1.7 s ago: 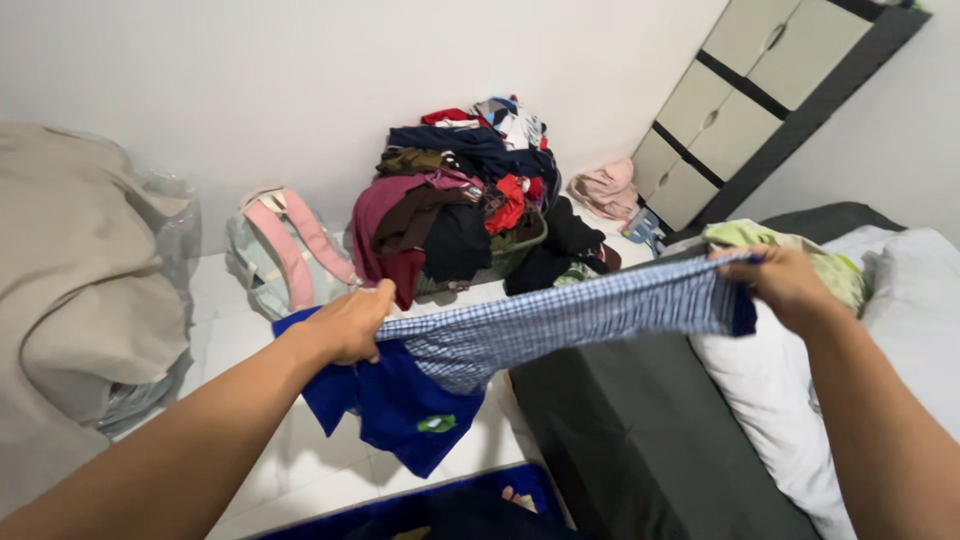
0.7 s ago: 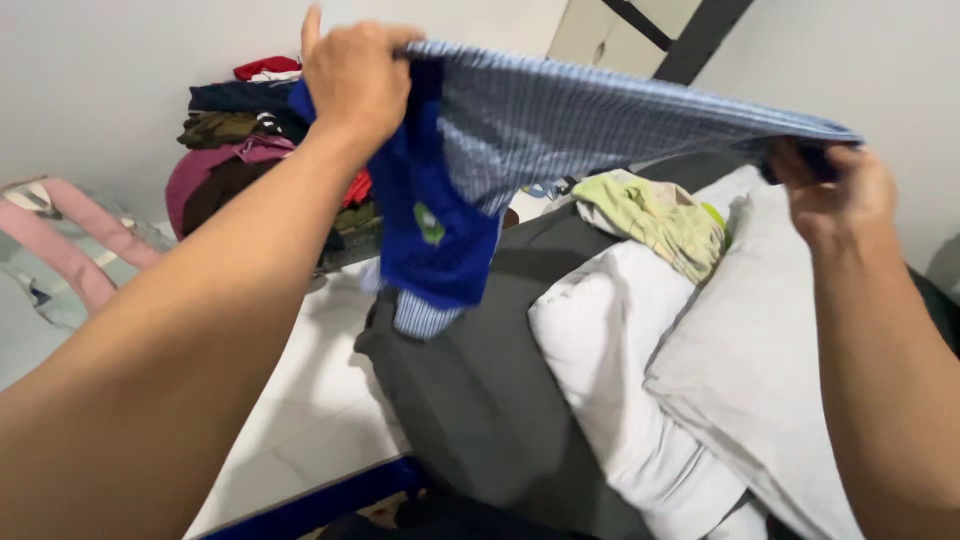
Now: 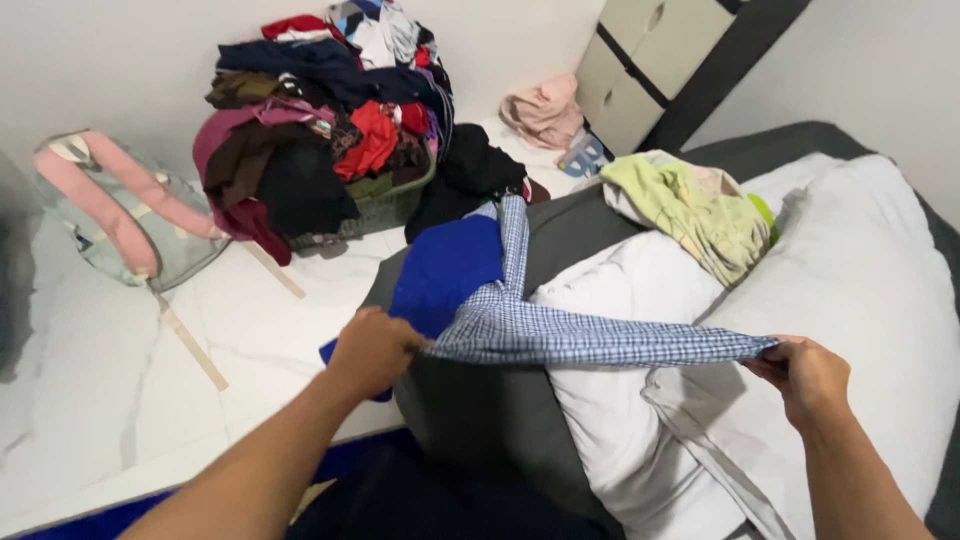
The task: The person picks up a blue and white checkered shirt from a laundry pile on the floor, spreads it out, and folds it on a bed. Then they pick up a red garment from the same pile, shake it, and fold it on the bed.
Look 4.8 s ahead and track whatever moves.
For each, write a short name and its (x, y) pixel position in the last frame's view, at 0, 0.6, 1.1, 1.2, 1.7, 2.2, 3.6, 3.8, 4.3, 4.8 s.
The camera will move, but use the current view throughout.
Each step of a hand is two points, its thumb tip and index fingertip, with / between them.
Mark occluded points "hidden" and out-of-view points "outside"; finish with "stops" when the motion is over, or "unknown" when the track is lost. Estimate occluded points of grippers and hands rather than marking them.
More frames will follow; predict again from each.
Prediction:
blue shirt with checkered sleeves: (473, 300) (463, 323) (461, 298) (444, 307) (451, 285) (455, 279) (457, 265) (462, 269) (467, 242) (480, 272)
left hand: (406, 348)/(428, 341) (419, 396)/(421, 395) (431, 416)/(428, 410) (430, 410)/(427, 401) (422, 372)/(420, 357) (406, 337)/(401, 335) (444, 305)/(431, 313) (437, 319)/(425, 322) (449, 254)/(440, 261) (443, 255)/(409, 261)
right hand: (778, 350)/(768, 343) (703, 279)/(704, 268) (481, 171)/(488, 147) (458, 229)/(469, 208) (471, 352)/(432, 318) (469, 347)/(467, 337) (457, 272)/(449, 245) (461, 288)/(454, 258) (485, 292)/(472, 244) (517, 272)/(509, 265)

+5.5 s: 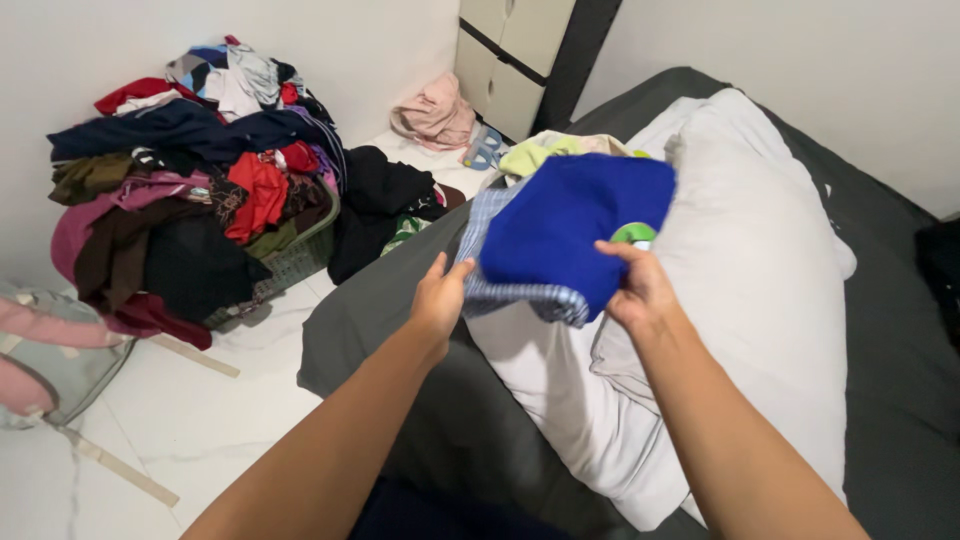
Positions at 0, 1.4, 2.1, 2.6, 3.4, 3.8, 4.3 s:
blue shirt with checkered sleeves: (567, 233) (575, 257) stops
bundle of gray and blue clothes: (228, 78) (228, 78) (228, 78) (228, 78) (219, 86) (139, 92) (131, 101)
left hand: (470, 262)/(441, 254) (93, 164)/(111, 168) (173, 96)/(184, 100) (197, 84)/(185, 91) (191, 81)/(187, 99) (85, 106)/(74, 124) (96, 130)/(107, 149)
right hand: (599, 247)/(583, 241) (316, 186)/(310, 185) (315, 114)/(312, 121) (301, 89)/(304, 102) (259, 95)/(269, 116) (187, 97)/(205, 113) (241, 155)/(256, 159)

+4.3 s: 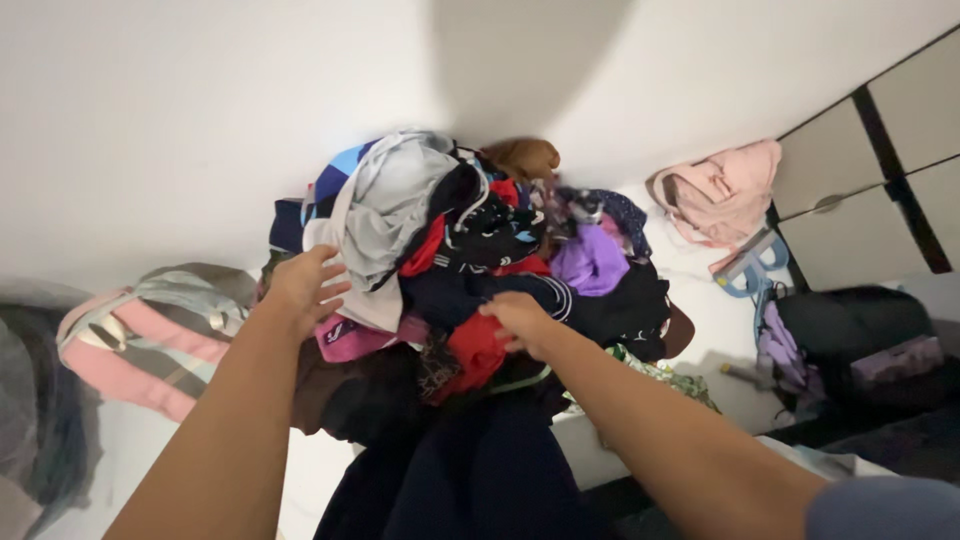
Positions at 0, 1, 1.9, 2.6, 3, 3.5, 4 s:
orange-red garment: (474, 351) (474, 351) (474, 351) (474, 351) (474, 351) (474, 351) (488, 326)
left hand: (333, 250)/(337, 253) (466, 283)/(477, 277) (513, 278)/(525, 274) (343, 243)/(353, 240) (309, 227)/(321, 223) (358, 278)/(371, 270) (409, 302)/(418, 296)
right hand: (482, 308)/(494, 297) (663, 444)/(649, 434) (696, 392)/(680, 391) (505, 271)/(503, 271) (476, 238)/(471, 230) (540, 299)/(536, 296) (507, 315)/(513, 316)

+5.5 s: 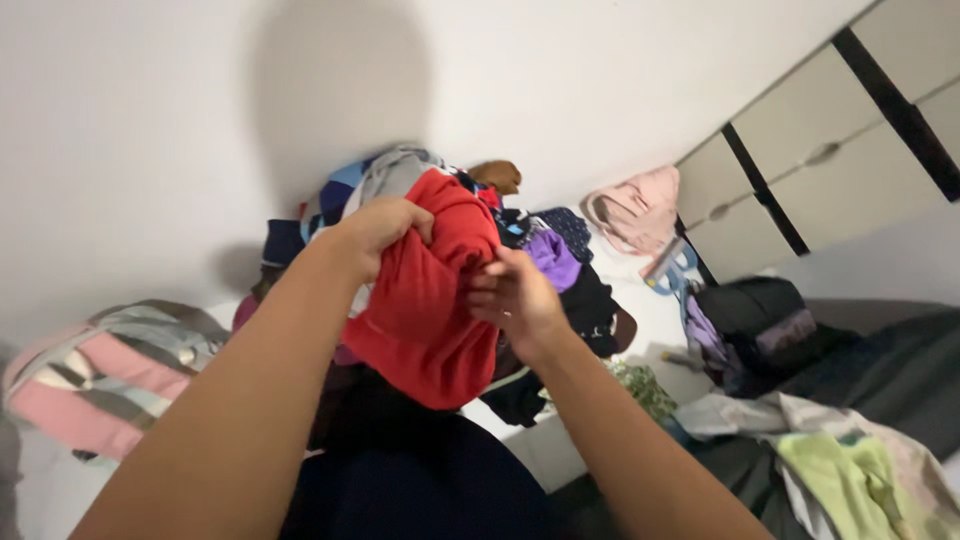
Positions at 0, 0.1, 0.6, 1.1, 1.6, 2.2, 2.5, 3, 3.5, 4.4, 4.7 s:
orange-red garment: (430, 297) (417, 283) (315, 302) (289, 270) (293, 284) (306, 234) (281, 209) (293, 291) outside hidden hidden
bright red garment: (412, 225) (412, 225) (412, 225) (424, 226) (333, 153) (362, 83) outside (509, 243) (671, 443) hidden hidden
left hand: (427, 233)/(427, 228) (415, 239)/(415, 234) (291, 247)/(290, 258) (268, 222)/(245, 225) (316, 217)/(287, 181) (293, 103)/(301, 110) outside outside (382, 176)/(472, 201) unknown
right hand: (498, 242)/(491, 266) (510, 242)/(491, 263) (412, 267)/(405, 272) (424, 233)/(428, 238) (366, 139)/(362, 140) (465, 92)/(450, 105) (410, 234)/(415, 179) (577, 167)/(513, 148) (785, 441)/(726, 374) unknown

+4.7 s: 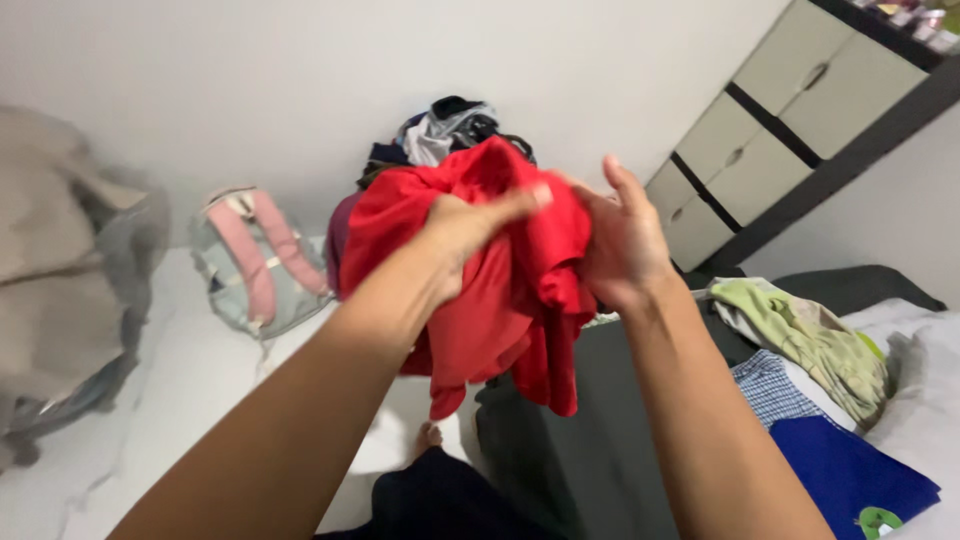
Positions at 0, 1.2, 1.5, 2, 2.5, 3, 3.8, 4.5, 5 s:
orange-red garment: (480, 315) outside outside outside stops
bright red garment: (533, 247) (706, 430) (719, 437) outside (746, 539) outside outside outside outside
left hand: (530, 181)/(523, 201) (703, 416)/(675, 416) (722, 411)/(708, 406) (842, 440)/(841, 450) (663, 419)/(656, 413) (572, 430)/(559, 430) (259, 354)/(268, 389) outside outside
right hand: (614, 156)/(539, 174) outside/(787, 531) outside outside/(926, 490) (813, 483)/(768, 445) (586, 496)/(557, 473) outside/(367, 464) (332, 483)/(333, 496) outside

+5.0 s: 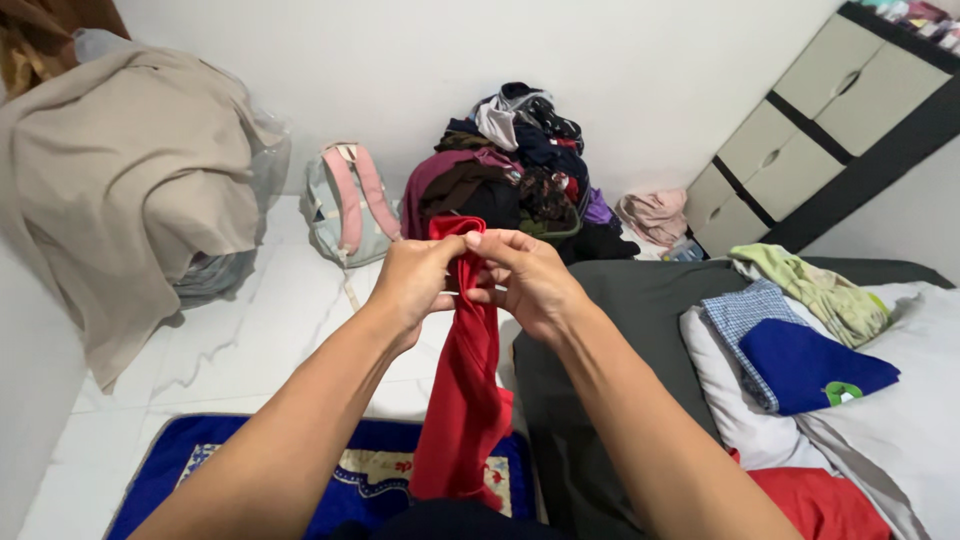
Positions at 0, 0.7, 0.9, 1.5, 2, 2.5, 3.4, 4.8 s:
bright red garment: (462, 375) (458, 329) (464, 320) (484, 337) (489, 331) (490, 313) (459, 311) (451, 274)
left hand: (465, 236)/(480, 253) (430, 234)/(438, 248) (428, 272)/(420, 287) (509, 275)/(481, 243) (515, 257)/(502, 245) (514, 196)/(524, 206) (496, 179)/(514, 199) (477, 144)/(509, 168)
right hand: (475, 238)/(475, 244) (549, 219)/(532, 215) (606, 181)/(590, 181) (557, 204)/(529, 206) (558, 224)/(538, 221) (535, 246)/(517, 230) (549, 222)/(544, 222) (496, 294)/(505, 228)

